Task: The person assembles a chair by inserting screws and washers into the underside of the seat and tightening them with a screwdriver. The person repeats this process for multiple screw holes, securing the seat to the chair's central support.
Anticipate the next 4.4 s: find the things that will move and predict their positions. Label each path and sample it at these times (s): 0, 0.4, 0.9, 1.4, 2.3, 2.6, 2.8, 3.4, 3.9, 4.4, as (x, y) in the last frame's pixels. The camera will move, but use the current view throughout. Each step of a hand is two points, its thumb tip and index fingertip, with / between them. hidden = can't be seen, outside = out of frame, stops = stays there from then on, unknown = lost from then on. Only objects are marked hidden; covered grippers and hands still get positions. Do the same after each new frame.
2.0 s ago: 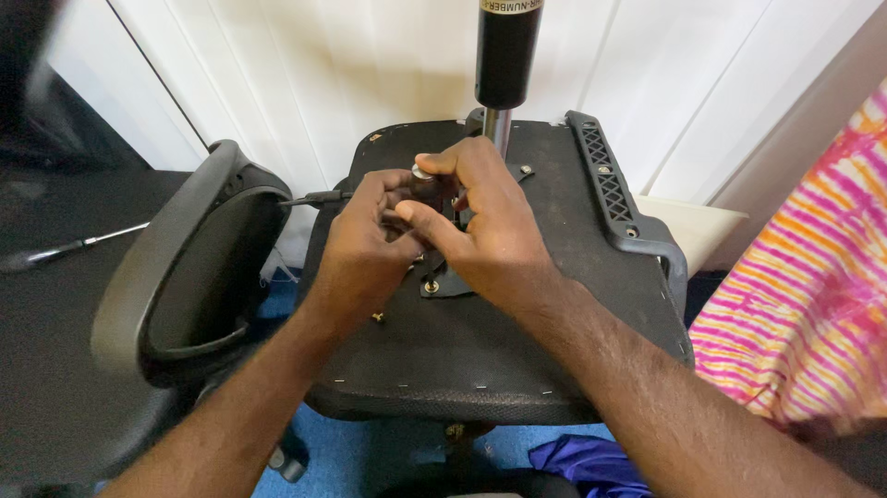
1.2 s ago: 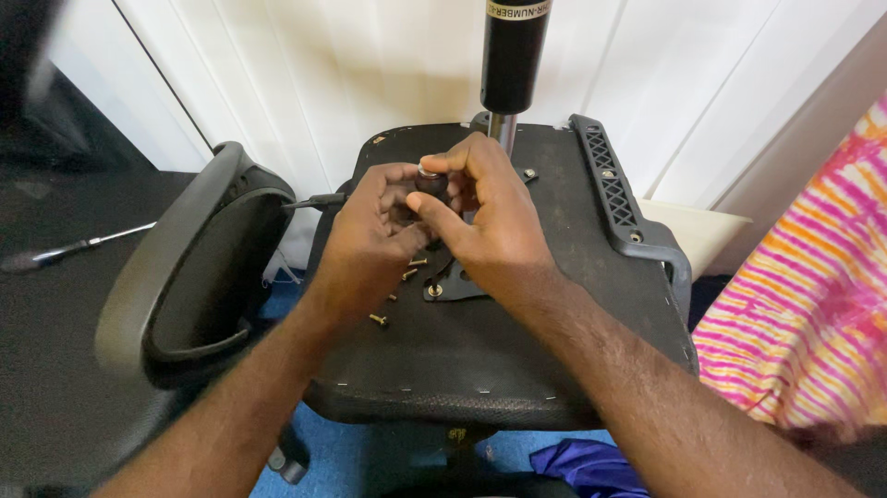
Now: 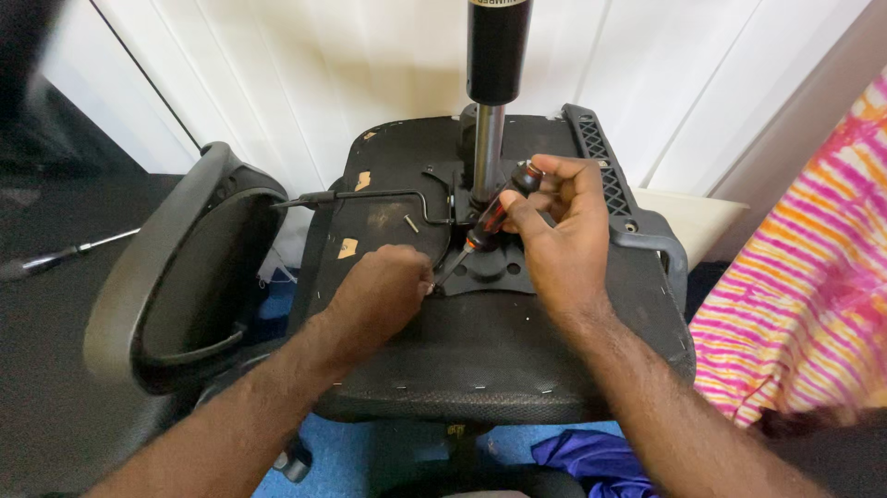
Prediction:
red and black screwdriver: (489, 221) (501, 227) (527, 254) (529, 252) (517, 224) (501, 201) (488, 209) (471, 231) (483, 182) (502, 148)
long metal screw: (431, 288) (433, 289) (436, 286) (431, 284) (376, 244) (360, 249) (365, 245) hidden hidden hidden
short metal screw: hidden hidden hidden hidden (391, 266) (391, 266) (391, 266) (390, 270) (394, 246) (409, 235)
left hand: (428, 287)/(424, 288) (421, 284)/(422, 289) (426, 284)/(422, 285) (426, 289)/(420, 282) (362, 239)/(361, 244) (351, 245)/(347, 261) (355, 239)/(347, 257) (375, 271)/(393, 271) (394, 244)/(403, 241) (408, 240)/(419, 233)
right hand: (509, 196)/(535, 168) (524, 204)/(555, 180) (561, 235)/(595, 224) (563, 236)/(597, 226) (553, 202)/(574, 184) (535, 171)/(542, 154) (517, 167)/(515, 148) (454, 179)/(447, 162) (517, 137)/(518, 105) (548, 103)/(569, 62)

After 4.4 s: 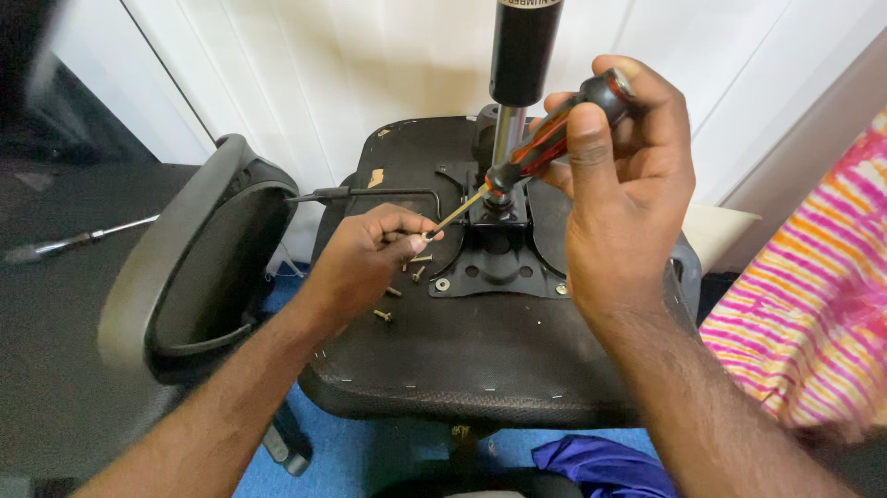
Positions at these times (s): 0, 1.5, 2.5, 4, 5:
red and black screwdriver: (529, 155) (463, 189) (454, 203) (435, 203) (433, 203)
short metal screw: (423, 237) (440, 269) (439, 278) (440, 286) (440, 288)
left hand: (422, 242)/(434, 236) (436, 268)/(446, 265) (441, 278)/(442, 267) (434, 233)/(431, 220) (437, 226)/(432, 169)
right hand: (581, 111)/(603, 69) (450, 179)/(463, 103) (440, 196)/(444, 126) (423, 214)/(425, 154) (438, 193)/(434, 164)

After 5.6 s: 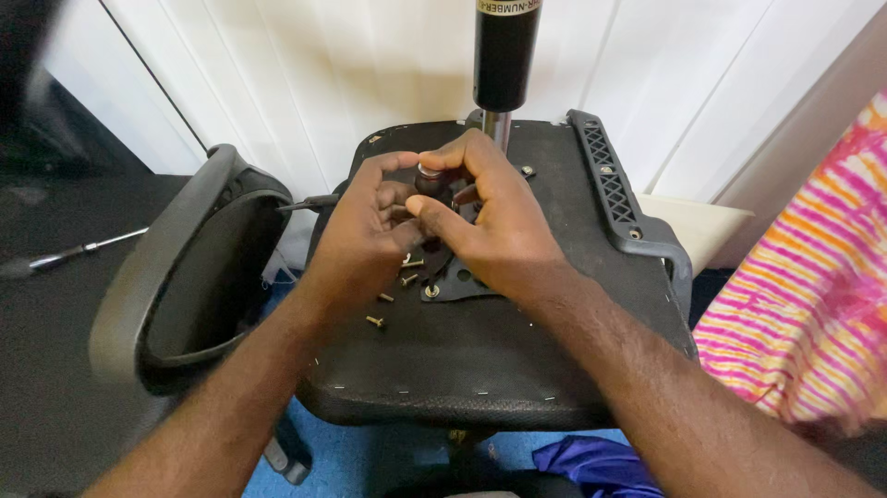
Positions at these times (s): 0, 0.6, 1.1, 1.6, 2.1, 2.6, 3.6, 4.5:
left hand: (426, 226)/(411, 164) (439, 236)/(425, 191) (421, 222)/(419, 190) (427, 231)/(412, 191) (439, 233)/(425, 184) (421, 222)/(415, 175) (419, 226)/(409, 179) (419, 227)/(410, 165)
right hand: (416, 208)/(432, 173) (413, 210)/(436, 171) (428, 204)/(424, 174) (408, 213)/(432, 175) (420, 209)/(436, 173) (427, 207)/(426, 167) (430, 206)/(411, 169) (425, 206)/(428, 175)

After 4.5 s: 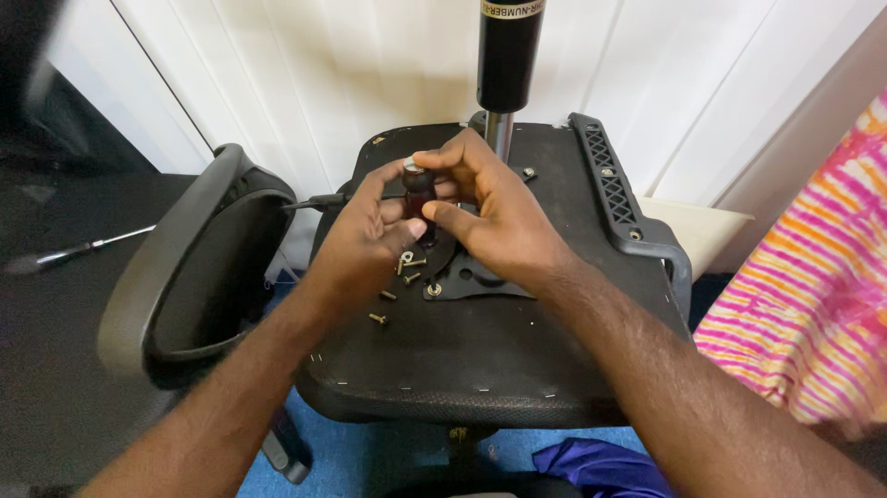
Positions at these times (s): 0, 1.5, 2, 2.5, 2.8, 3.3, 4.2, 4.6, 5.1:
left hand: (420, 228)/(412, 166) (424, 230)/(412, 189) (435, 231)/(418, 183) (430, 226)/(422, 193) (447, 233)/(428, 198) (424, 219)/(417, 165) (419, 217)/(409, 157) (434, 226)/(427, 194) (420, 215)/(417, 181)
right hand: (426, 207)/(429, 176) (432, 208)/(420, 167) (406, 218)/(427, 176) (433, 202)/(428, 172) (413, 217)/(431, 176) (432, 199)/(420, 157) (431, 190)/(423, 162) (414, 205)/(427, 162) (438, 186)/(423, 156)

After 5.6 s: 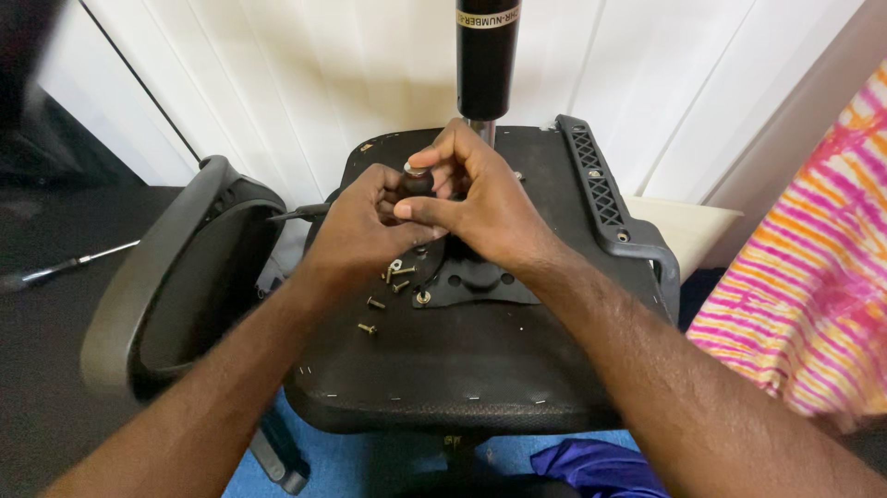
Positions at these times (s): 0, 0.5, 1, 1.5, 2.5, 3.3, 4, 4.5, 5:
left hand: (435, 228)/(417, 195) (410, 222)/(404, 174) (428, 228)/(421, 165) (415, 230)/(405, 166) (413, 224)/(413, 177) (412, 222)/(415, 177) (419, 229)/(408, 162) (428, 234)/(413, 184) (414, 224)/(418, 183)
right hand: (399, 209)/(417, 171) (410, 196)/(402, 164) (397, 210)/(415, 174) (417, 194)/(411, 166) (412, 199)/(413, 165) (427, 200)/(416, 165) (406, 201)/(417, 167) stops

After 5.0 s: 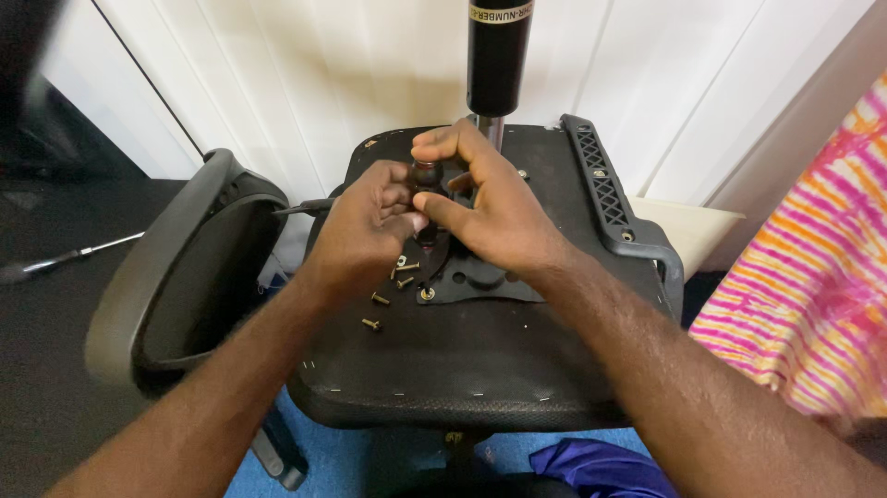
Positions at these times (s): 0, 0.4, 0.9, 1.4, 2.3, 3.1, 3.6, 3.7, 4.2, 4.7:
left hand: (419, 220)/(424, 178) (427, 218)/(425, 190) (433, 223)/(417, 194) (432, 221)/(424, 168) (422, 215)/(415, 185) (420, 213)/(418, 181) (442, 223)/(418, 180) (435, 216)/(414, 170) (430, 222)/(420, 178) (441, 217)/(423, 162)
right hand: (417, 198)/(420, 156) (426, 196)/(427, 160) (409, 202)/(423, 169) (423, 197)/(426, 165) (427, 191)/(421, 159) (441, 197)/(428, 157) (417, 208)/(434, 164) (418, 210)/(433, 162) (431, 199)/(432, 168) (414, 200)/(424, 156)

